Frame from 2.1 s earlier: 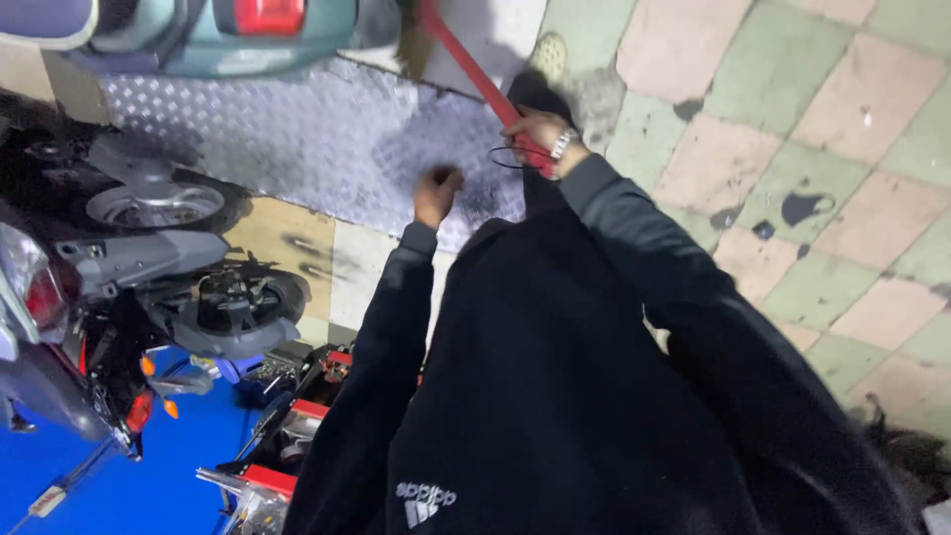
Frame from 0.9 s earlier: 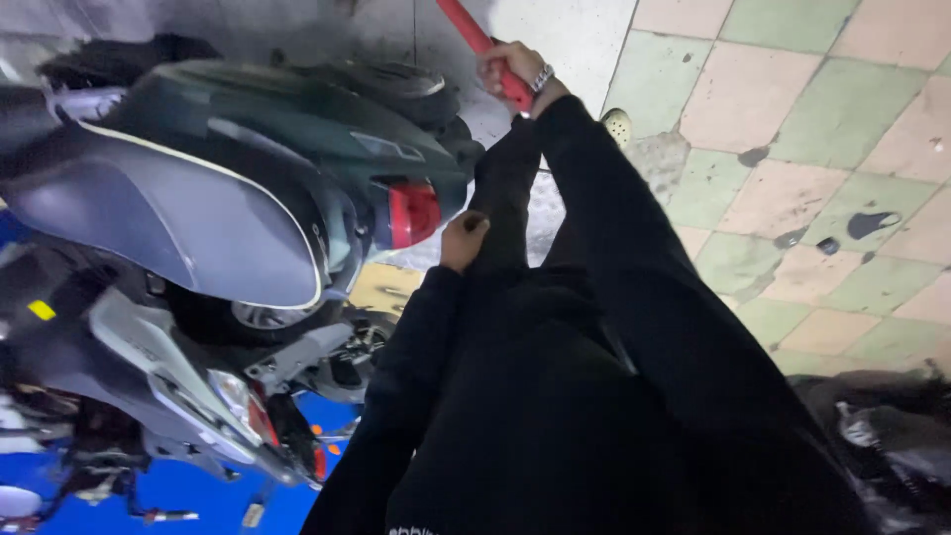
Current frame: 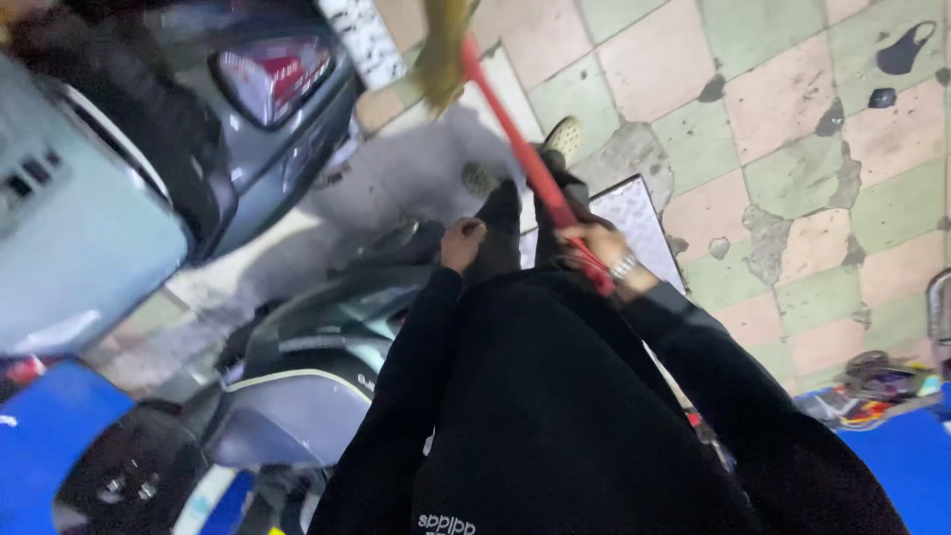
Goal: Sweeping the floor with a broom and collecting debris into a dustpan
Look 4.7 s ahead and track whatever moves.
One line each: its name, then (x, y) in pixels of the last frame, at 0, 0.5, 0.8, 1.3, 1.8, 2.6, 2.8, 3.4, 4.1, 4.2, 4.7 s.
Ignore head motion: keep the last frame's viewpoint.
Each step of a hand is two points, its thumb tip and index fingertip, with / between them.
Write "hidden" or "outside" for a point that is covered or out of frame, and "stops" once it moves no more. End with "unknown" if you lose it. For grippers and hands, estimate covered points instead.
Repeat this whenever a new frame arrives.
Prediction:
straw broom with red handle: (501, 119) (641, 57) (681, 63) (431, 162) (597, 113) (593, 115) (617, 111) (675, 116) (483, 98) (442, 96) (478, 88)
left hand: (483, 224)/(484, 222) (521, 156)/(525, 156) (536, 142)/(539, 143) (447, 167)/(446, 171) (434, 170)/(437, 171) (589, 145)/(579, 165) (610, 143)/(599, 155) (657, 150)/(639, 152) (495, 114)/(489, 129) (462, 114)/(466, 131) (436, 125)/(446, 135)
right hand: (556, 232)/(561, 231) (621, 144)/(609, 146) (617, 178)/(629, 157) (464, 189)/(460, 194) (562, 181)/(552, 183) (582, 211)/(571, 215) (600, 214)/(592, 212) (625, 176)/(607, 192) (501, 146)/(488, 181) (479, 147)/(469, 176) (510, 145)/(504, 147)

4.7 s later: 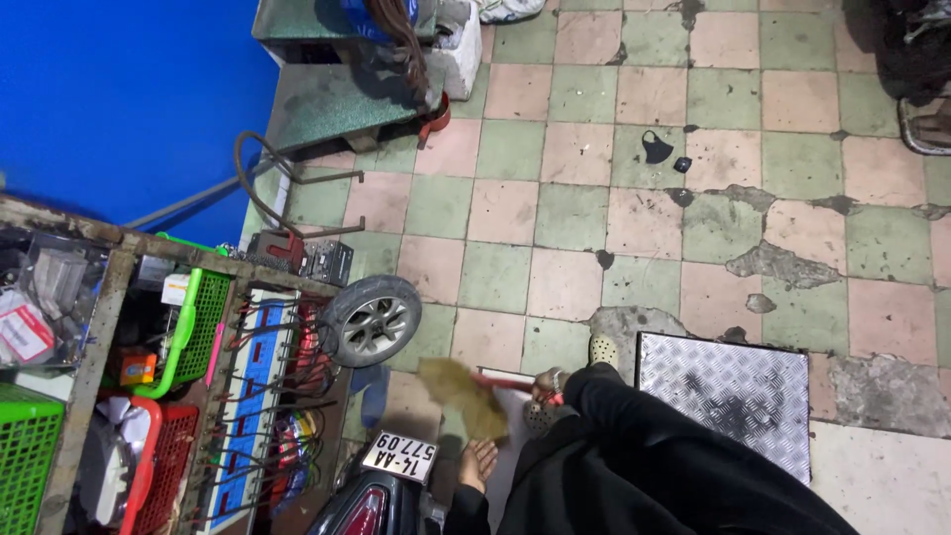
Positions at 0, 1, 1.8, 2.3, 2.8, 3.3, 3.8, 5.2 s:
straw broom with red handle: (483, 386) (513, 278) (543, 257) (569, 208) (543, 255) (655, 175) (462, 209) (592, 69)
left hand: (474, 432)/(488, 431) (522, 295)/(529, 299) (530, 280)/(534, 282) (541, 250)/(538, 257) (512, 296)/(516, 301) (547, 270)/(547, 273) (493, 267)/(493, 269) (471, 118)/(469, 124)
right hand: (534, 393)/(532, 398) (527, 325)/(529, 335) (577, 301)/(567, 291) (567, 282)/(574, 282) (602, 309)/(598, 311) (661, 206)/(668, 191) (516, 245)/(507, 253) (590, 112)/(597, 118)

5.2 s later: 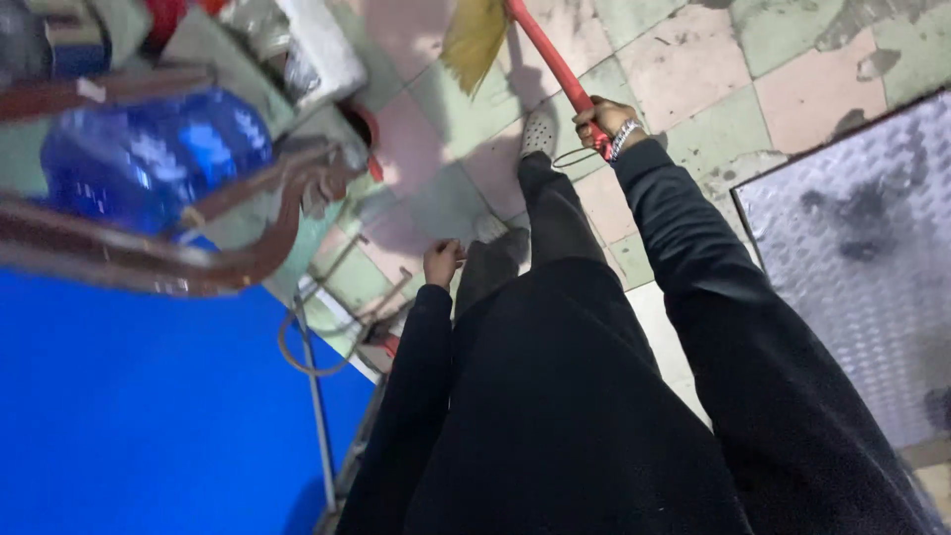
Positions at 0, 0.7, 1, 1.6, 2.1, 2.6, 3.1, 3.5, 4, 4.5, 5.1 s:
straw broom with red handle: (532, 37) (667, 121) (608, 257) (622, 30) (704, 57) (749, 65) outside (814, 18) (803, 20) (774, 30) (729, 73)
left hand: (458, 238)/(460, 242) (492, 145)/(488, 146) (491, 87)/(487, 87) (455, 57)/(450, 61) (470, 21)/(466, 27) (512, 2)/(505, 13) outside outside outside outside outside
right hand: (578, 122)/(585, 102) (605, 261)/(623, 246) (508, 343)/(509, 345) (542, 86)/(538, 83) (604, 158)/(619, 165) (682, 101)/(704, 104) (694, 118)/(723, 92) (767, 85)/(819, 29) (778, 156)/(800, 87) (730, 117)/(763, 75) (679, 148)/(719, 105)

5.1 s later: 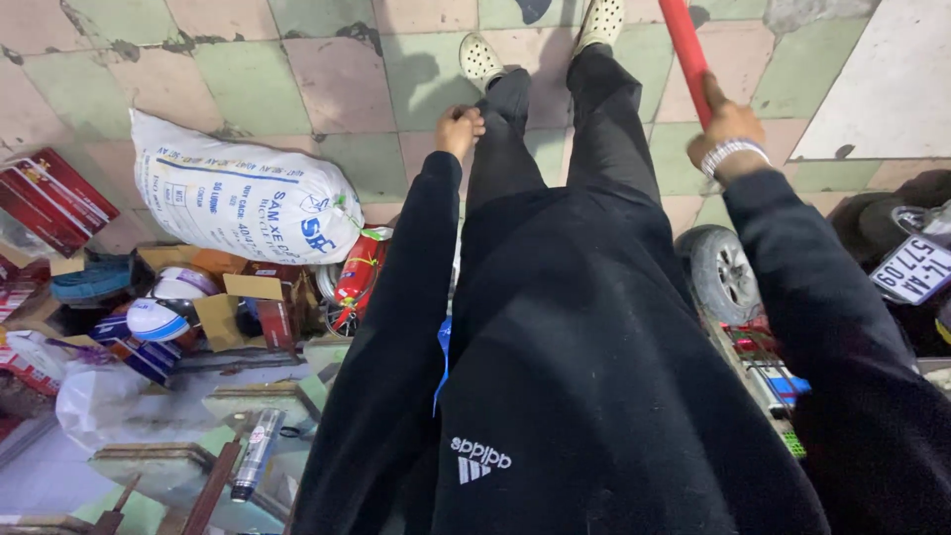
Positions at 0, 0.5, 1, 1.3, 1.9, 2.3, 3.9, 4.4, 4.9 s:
straw broom with red handle: (688, 52) (691, 101) (638, 97) (693, 111) (615, 114) (534, 127) outside outside outside
left hand: (474, 111)/(478, 113) (465, 126)/(466, 129) (473, 114)/(475, 115) (494, 96)/(491, 110) (487, 61)/(483, 68) (420, 4)/(420, 10) outside outside outside
right hand: (706, 144)/(706, 73) (708, 211)/(716, 142) (644, 213)/(666, 165) (662, 223)/(697, 178) (583, 161)/(609, 151) (489, 218)/(523, 203) outside outside outside

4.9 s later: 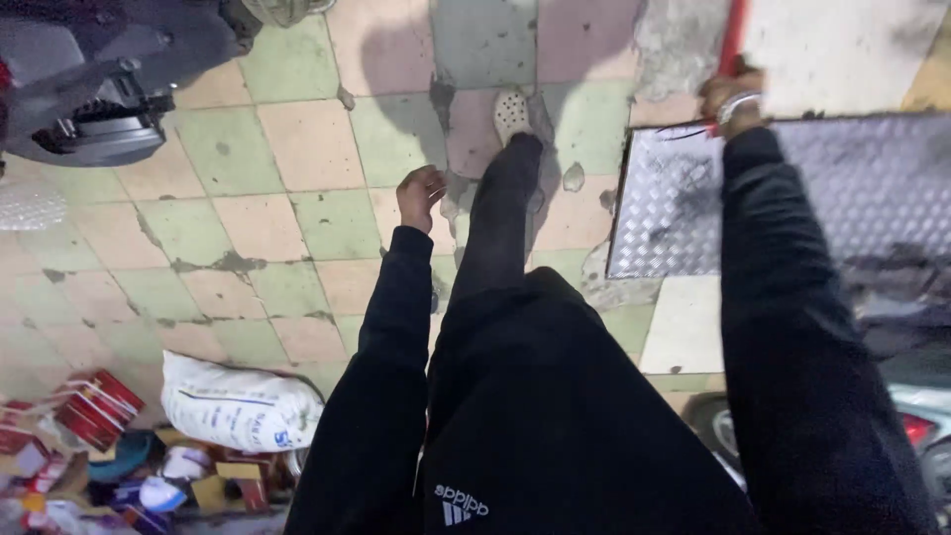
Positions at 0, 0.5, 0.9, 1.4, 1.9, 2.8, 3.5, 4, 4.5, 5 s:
straw broom with red handle: (734, 37) outside outside outside outside (457, 86) (426, 180) (251, 158) (264, 256) (121, 294)
left hand: (430, 167)/(436, 162) (456, 62)/(462, 60) (473, 94)/(479, 94) (505, 104)/(510, 98) (505, 145)/(506, 133) (473, 229)/(474, 222) (483, 241)/(488, 234) (420, 239)/(425, 230) (344, 234)/(346, 227) (266, 279)/(267, 269)
right hand: (696, 87)/(721, 64) (691, 41)/outside outside (547, 13)/outside outside (592, 88)/(551, 33) (502, 191)/(497, 156) (367, 147)/(327, 106) (273, 180)/(276, 175) (118, 224)/(116, 215)

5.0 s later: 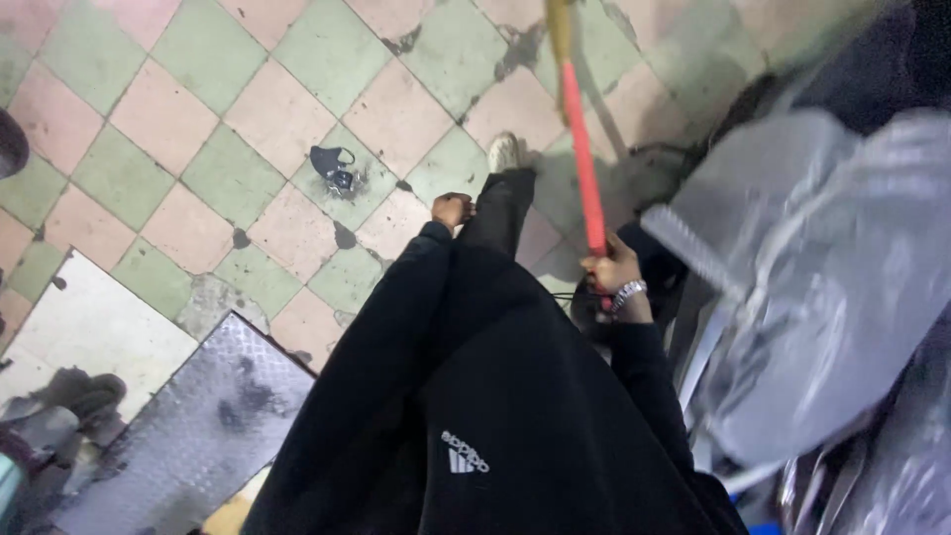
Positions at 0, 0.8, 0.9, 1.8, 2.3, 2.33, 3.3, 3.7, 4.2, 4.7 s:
straw broom with red handle: (576, 131) outside outside outside outside outside (412, 14) outside (444, 73) (401, 69)
left hand: (467, 198)/(473, 198) (494, 113)/(495, 123) (512, 113)/(512, 123) (534, 107)/(536, 113) (528, 142)/(533, 144) (526, 143)/(531, 145) (519, 162)/(525, 162) (512, 136)/(513, 140) (521, 155)/(523, 158) (534, 159)/(537, 161)
right hand: (582, 261)/(591, 245) outside outside outside outside outside outside outside (501, 84)/(493, 77) (452, 44)/(442, 47)

